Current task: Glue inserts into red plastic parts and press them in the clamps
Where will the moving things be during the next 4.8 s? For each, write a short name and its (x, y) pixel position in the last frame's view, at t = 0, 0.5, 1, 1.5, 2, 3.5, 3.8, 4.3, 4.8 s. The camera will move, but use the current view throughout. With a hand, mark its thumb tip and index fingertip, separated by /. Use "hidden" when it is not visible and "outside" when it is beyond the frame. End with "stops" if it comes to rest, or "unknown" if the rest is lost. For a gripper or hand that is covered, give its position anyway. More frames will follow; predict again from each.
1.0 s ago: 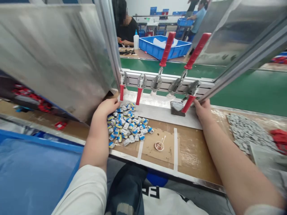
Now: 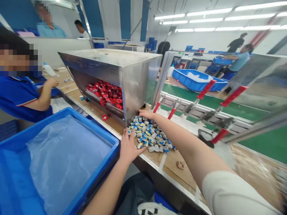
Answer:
red plastic part: (105, 118) (105, 118) (105, 118) (105, 118) (107, 119) (148, 151) (141, 146) (143, 141) (145, 151)
pile of grey, blue and yellow inserts: (149, 134) (154, 138) (152, 136) (152, 135) (159, 137) (156, 132) (153, 130) stops
left hand: (146, 148)/(136, 131) (149, 151)/(138, 130) (148, 148)/(141, 127) (146, 146)/(143, 128) (112, 118)/(107, 117) (156, 157)/(156, 149) (145, 151)/(146, 144) (147, 146)/(148, 140) (155, 155)/(155, 148)

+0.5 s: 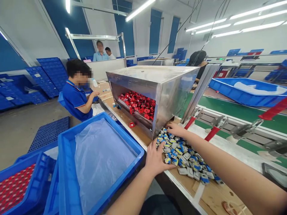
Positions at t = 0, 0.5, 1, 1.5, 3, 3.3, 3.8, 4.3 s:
red plastic part: (132, 125) (132, 125) (132, 125) (132, 124) (175, 168) (165, 160) (168, 155) (171, 167)
pile of grey, blue and yellow inserts: (183, 155) (181, 152) (181, 151) (191, 156) (187, 148) (181, 145) (182, 145) (180, 143)
left hand: (176, 169)/(164, 141) (175, 164)/(168, 139) (173, 162)/(170, 140) (137, 124)/(133, 123) (187, 180)/(187, 169) (172, 168)/(172, 160) (175, 162)/(175, 156) (186, 176)/(186, 167)
right hand: (167, 129)/(166, 131) (173, 134)/(173, 134) (194, 147)/(187, 142) outside (215, 181)/(210, 164) (208, 173)/(206, 165) (210, 148)/(208, 141) (203, 177)/(206, 164)

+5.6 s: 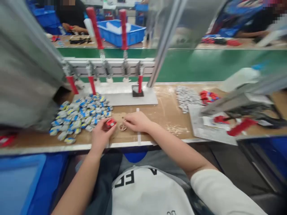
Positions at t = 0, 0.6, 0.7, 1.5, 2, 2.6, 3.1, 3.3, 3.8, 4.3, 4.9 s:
red plastic part: hidden (111, 125) (111, 123) (112, 123) (112, 122) (112, 123) (103, 124) (94, 130) (92, 133) (113, 129) (132, 129)
thin wooden glue stick: hidden (125, 124) (126, 123) (119, 119) (120, 119) (120, 119) (124, 126) (126, 123) stops
grey, blue and yellow insert: hidden hidden hidden hidden hidden hidden hidden hidden (108, 115) (136, 111) (142, 127)
right hand: (123, 124)/(130, 125) (125, 123)/(132, 126) (125, 122)/(132, 125) (121, 117)/(123, 122) (123, 115)/(129, 121) (122, 116)/(127, 122) (122, 123)/(131, 126) (112, 115)/(116, 116) (110, 118)/(106, 115) (138, 114)/(132, 110) (140, 134)/(136, 124)

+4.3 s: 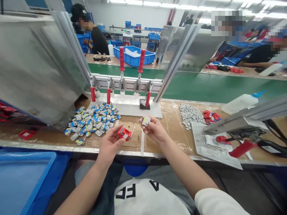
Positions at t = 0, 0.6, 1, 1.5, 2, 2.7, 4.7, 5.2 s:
red plastic part: (124, 134) (141, 137) (140, 123) (145, 110) (141, 108) (144, 100) (149, 99) (149, 99)
grey, blue and yellow insert: (146, 121) (150, 135) (146, 122) (143, 116) (141, 112) hidden hidden hidden
small single-clamp press: (226, 128) (226, 128) (226, 128) (226, 128) (226, 128) (226, 128) (226, 128) (218, 124)
left hand: (125, 138)/(122, 126) (144, 144)/(139, 131) (144, 131)/(139, 118) (147, 115)/(147, 106) (143, 115)/(141, 107) (146, 102)/(146, 98) (148, 115)/(145, 111) (200, 123)/(192, 114)
right hand: (148, 124)/(142, 119) (148, 142)/(145, 132) (145, 127)/(142, 118) (145, 114)/(144, 112) (146, 108)/(143, 112) (159, 69)/(152, 77) (257, 135)/(268, 132) (274, 114)/(247, 107)

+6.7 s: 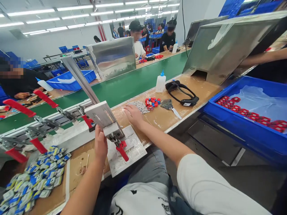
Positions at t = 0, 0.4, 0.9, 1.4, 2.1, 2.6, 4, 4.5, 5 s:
small single-clamp press: (115, 135) (114, 131) (113, 132) (110, 136) (123, 126) (130, 115) (120, 105) (117, 102) (116, 101)
red plastic part with insert: (122, 145) (122, 145) (122, 145) (122, 145) (122, 145) (122, 145) (122, 145) (122, 145) (110, 114)
left hand: (104, 130)/(105, 118) (110, 113)/(111, 113) (100, 118)/(111, 113) (115, 158)/(113, 147) (134, 159)/(122, 143) (141, 147)/(130, 133) (127, 127)/(119, 119) (125, 123)/(117, 116) (121, 116)/(113, 109)
right hand: (123, 112)/(120, 111) (125, 111)/(124, 109) (116, 127)/(111, 124) (123, 109)/(122, 104) (116, 113)/(112, 109) (126, 101)/(124, 103) (135, 109)/(132, 107) (133, 105)/(134, 101) unknown

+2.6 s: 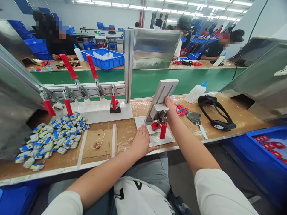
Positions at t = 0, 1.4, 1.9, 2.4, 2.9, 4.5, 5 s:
small single-clamp press: (159, 113) (147, 98) (145, 94) stops
red plastic part with insert: (156, 126) (156, 126) (156, 126) (145, 103) (146, 115) (96, 105) hidden
red plastic part: hidden hidden hidden hidden hidden outside (57, 139)
red plastic part: hidden hidden hidden hidden outside hidden (60, 145)
left hand: (156, 148)/(148, 129) (147, 122)/(140, 111) (145, 118)/(139, 107) (145, 109)/(138, 100) (147, 118)/(147, 113) outside (68, 146)/(63, 135)
right hand: (167, 98)/(159, 98) (159, 108)/(155, 105) (157, 103)/(158, 100) unknown

